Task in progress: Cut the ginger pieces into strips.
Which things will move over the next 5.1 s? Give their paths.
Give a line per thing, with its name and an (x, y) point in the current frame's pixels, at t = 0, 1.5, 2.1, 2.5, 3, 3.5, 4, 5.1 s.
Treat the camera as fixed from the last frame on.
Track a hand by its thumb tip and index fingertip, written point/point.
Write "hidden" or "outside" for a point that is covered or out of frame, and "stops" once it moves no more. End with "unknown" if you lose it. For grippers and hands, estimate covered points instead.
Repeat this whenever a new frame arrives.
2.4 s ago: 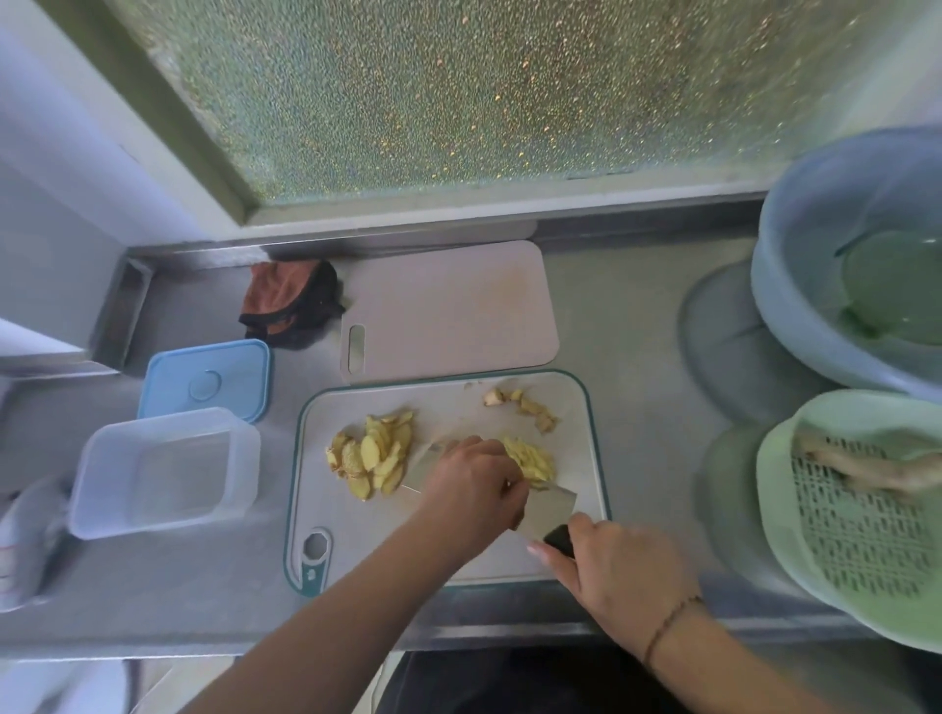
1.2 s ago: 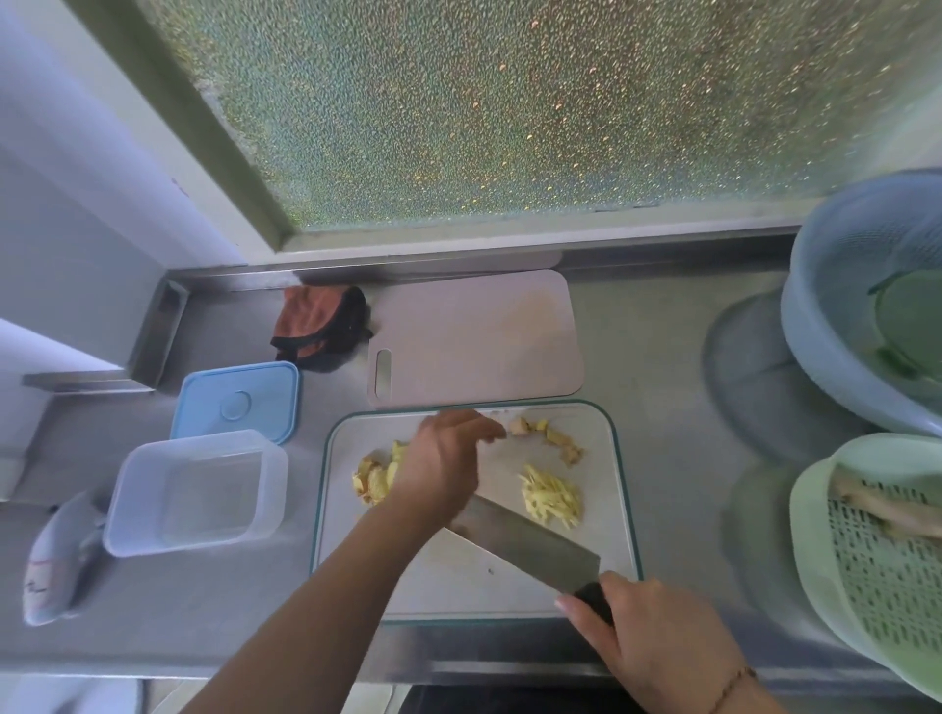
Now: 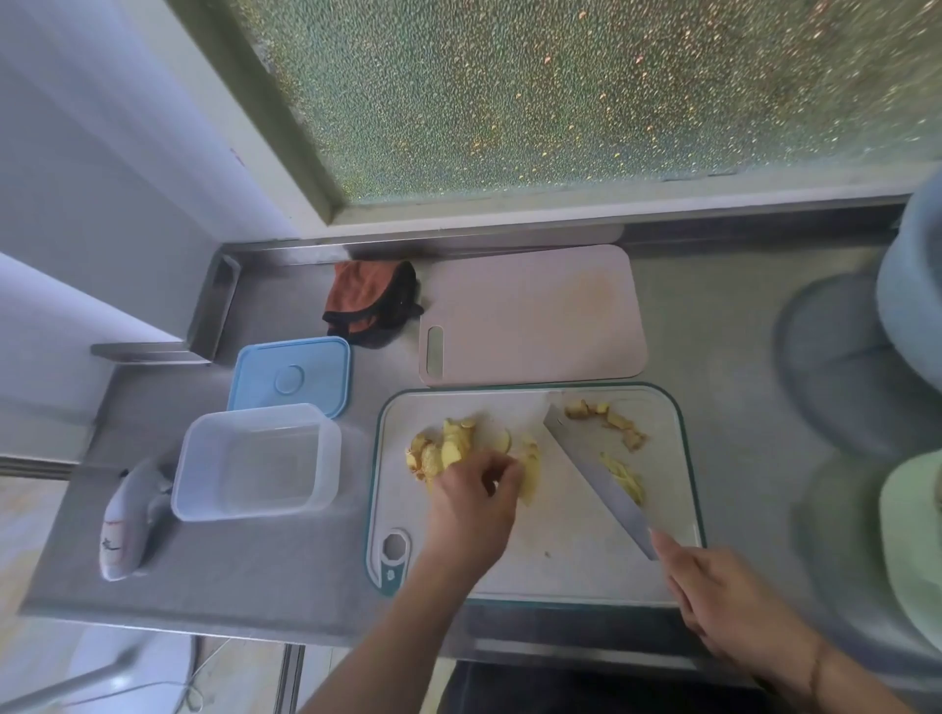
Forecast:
stack of ginger slices: (527, 468) (540, 507) (540, 507) (540, 507) (540, 507) (545, 509) (545, 509) (537, 490)
left hand: (511, 464)/(517, 475) (489, 438)/(481, 430) (485, 486)/(472, 464) (458, 455)/(464, 449) (485, 478)/(476, 466) (535, 492)/(531, 491) (526, 483)/(529, 479) (517, 495)/(527, 479)

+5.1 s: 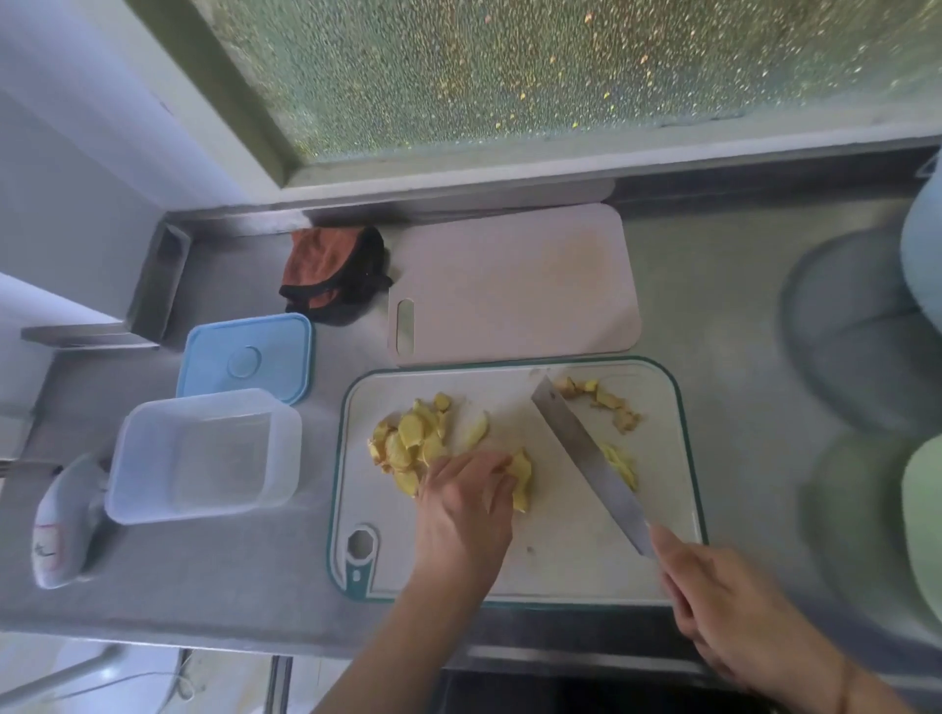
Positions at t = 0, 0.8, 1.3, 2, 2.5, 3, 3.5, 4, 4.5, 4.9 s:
cleaver with black handle: (596, 467) (560, 491) (561, 491) (553, 465) (562, 483) (555, 469) (560, 482) (556, 484) (550, 476) (543, 468)
stack of ginger slices: (520, 480) hidden hidden (567, 516) stops
left hand: (498, 486)/(508, 468) (551, 510)/(559, 504) (550, 514)/(557, 506) (554, 518)/(553, 504) (549, 508)/(556, 502) stops
right hand: (646, 532)/(685, 604) (612, 549)/(661, 612) (626, 560)/(667, 617) (611, 515)/(664, 582) (631, 554)/(637, 599) (615, 519)/(667, 589) (627, 555)/(641, 601) (608, 531)/(657, 602) (613, 549)/(666, 607) (597, 524)/(653, 588)

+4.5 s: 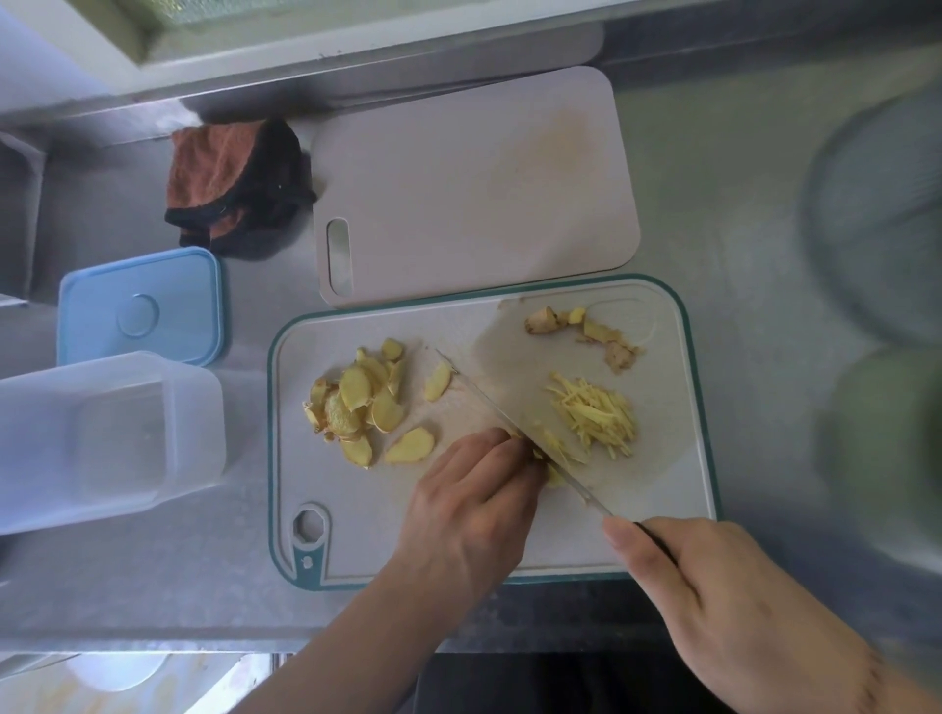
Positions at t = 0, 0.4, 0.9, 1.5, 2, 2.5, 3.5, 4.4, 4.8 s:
right hand: (615, 539)/(679, 591) (592, 501)/(661, 566) (610, 537)/(677, 590) (605, 507)/(673, 571) (611, 534)/(673, 588) (603, 514)/(680, 575) (609, 544)/(634, 580) (610, 540)/(680, 596) (607, 502)/(680, 578)

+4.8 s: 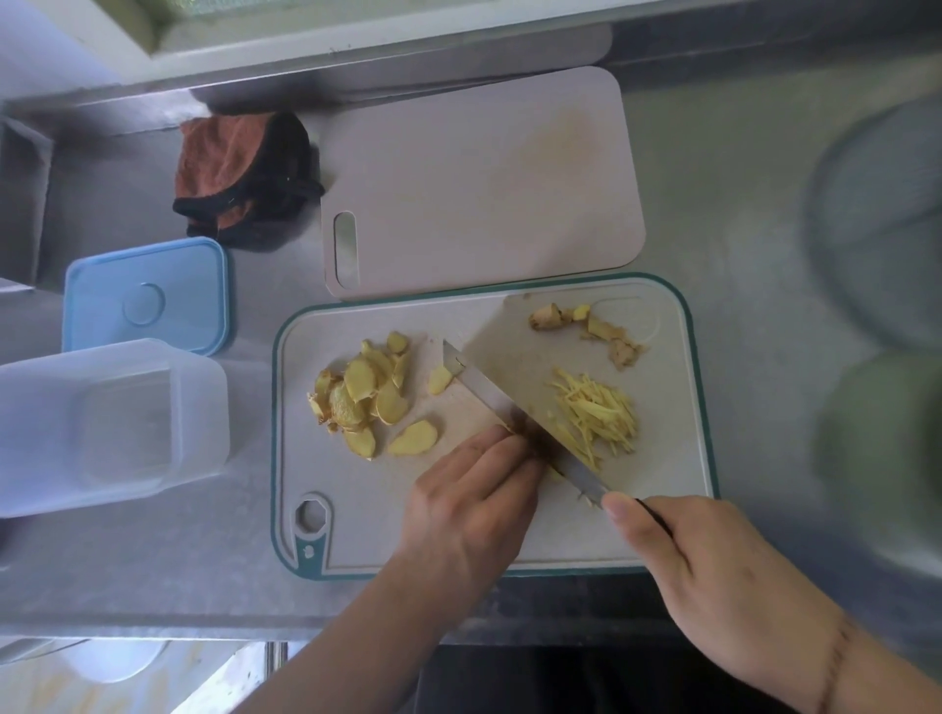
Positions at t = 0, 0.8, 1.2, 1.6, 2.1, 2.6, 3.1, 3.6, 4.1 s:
cleaver with black handle: (530, 427) (534, 437) (548, 405) (531, 442) (528, 439) (528, 440) (512, 422) (529, 446) (544, 419)
stack of ginger slices: hidden hidden (544, 463) (539, 463) hidden hidden hidden (524, 448) hidden
right hand: (608, 495)/(678, 571) (614, 517)/(681, 583) (620, 491)/(681, 561) (617, 520)/(671, 599) (600, 507)/(661, 584) (605, 520)/(679, 585) (582, 503)/(645, 570) (613, 544)/(655, 597) (615, 490)/(681, 554)

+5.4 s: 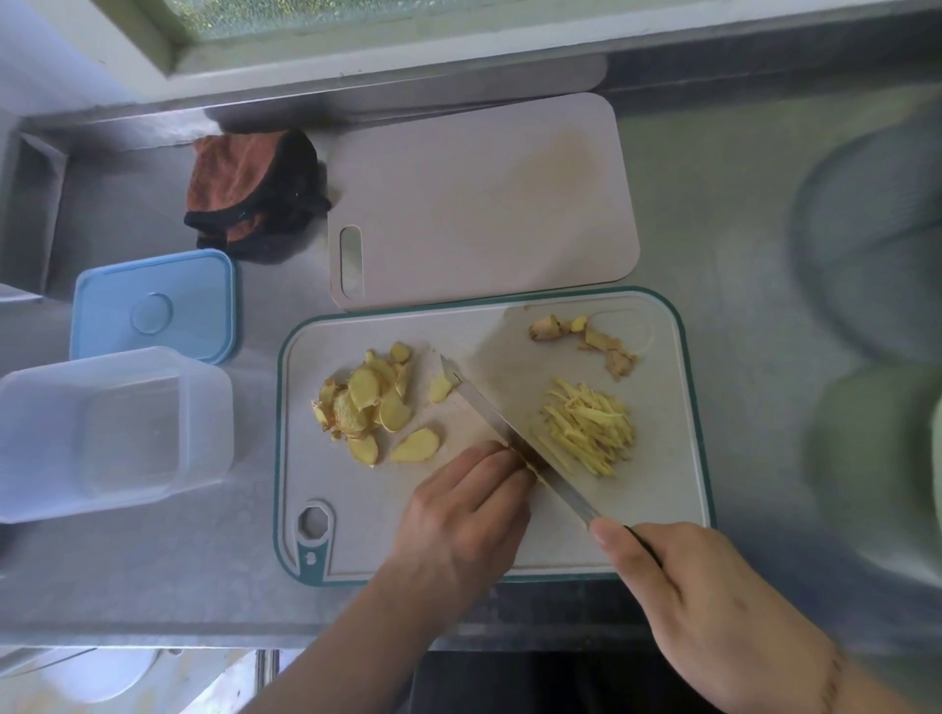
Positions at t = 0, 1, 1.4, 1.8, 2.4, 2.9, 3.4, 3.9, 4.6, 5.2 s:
cleaver with black handle: (525, 448) (513, 439) (523, 450) (524, 456) (514, 450) (517, 454) (516, 433) (574, 404) (455, 467) (464, 472)
pile of ginger strips: (589, 425) (589, 425) (589, 425) (589, 425) (589, 425) (589, 425) (589, 425) (607, 421) stops
left hand: (517, 478)/(523, 471) (514, 473)/(522, 472) (520, 471)/(520, 470) (517, 470)/(522, 469) (510, 473)/(515, 472) (515, 475)/(519, 473) (516, 473)/(517, 476) (547, 456)/(563, 453) (640, 479)/(604, 450) (645, 469)/(630, 435)
right hand: (601, 537)/(665, 597) (583, 513)/(647, 579) (599, 540)/(667, 599) (599, 527)/(659, 604) (587, 525)/(650, 605) (588, 550)/(636, 604) (589, 512)/(646, 585) (650, 500)/(702, 557) (597, 552)/(649, 517) (613, 550)/(651, 511)

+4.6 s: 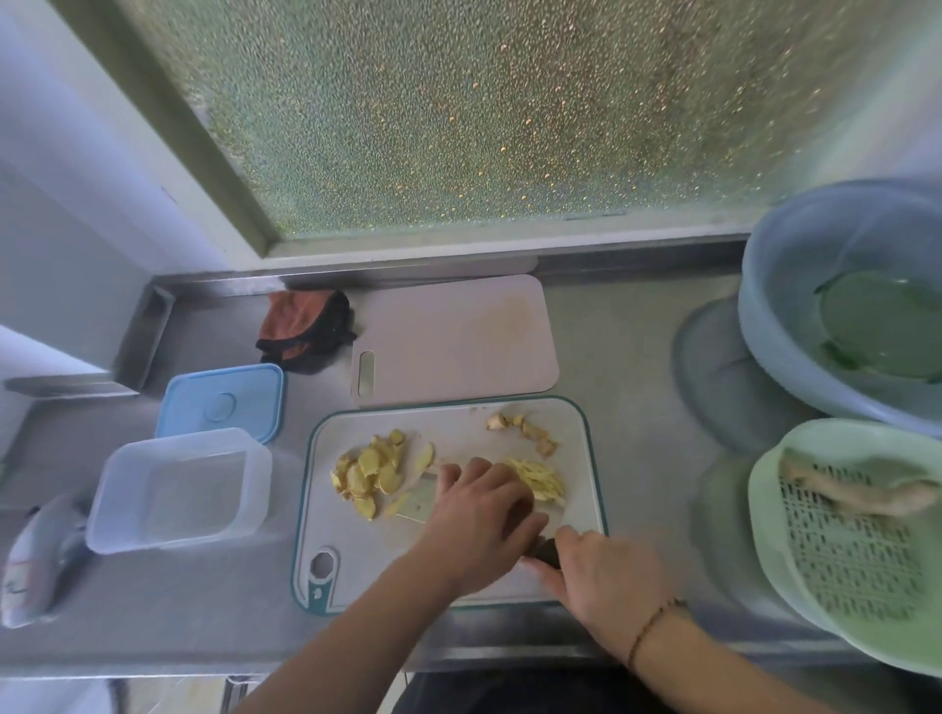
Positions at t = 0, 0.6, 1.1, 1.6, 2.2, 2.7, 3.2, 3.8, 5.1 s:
cleaver with black handle: (430, 506) (435, 508) (496, 467) (485, 470) (488, 473) (490, 474) (498, 480) (486, 509) (496, 480)
thin ginger slice: hidden hidden hidden hidden hidden (370, 454) (439, 501) (461, 502) (461, 505)
left hand: (545, 511)/(532, 502) (547, 504)/(548, 491) (399, 461)/(398, 452) (428, 506)/(423, 502) (368, 452)/(365, 446) (371, 446)/(377, 435) (439, 518)/(439, 492) (458, 514)/(454, 499) (429, 516)/(419, 493)
right hand: (517, 559)/(558, 546) (526, 555)/(558, 539) (534, 489)/(576, 558) (528, 503)/(567, 566) (531, 507)/(573, 571) (534, 510)/(578, 562) (544, 514)/(580, 577) (526, 551)/(568, 605) (531, 527)/(560, 592)

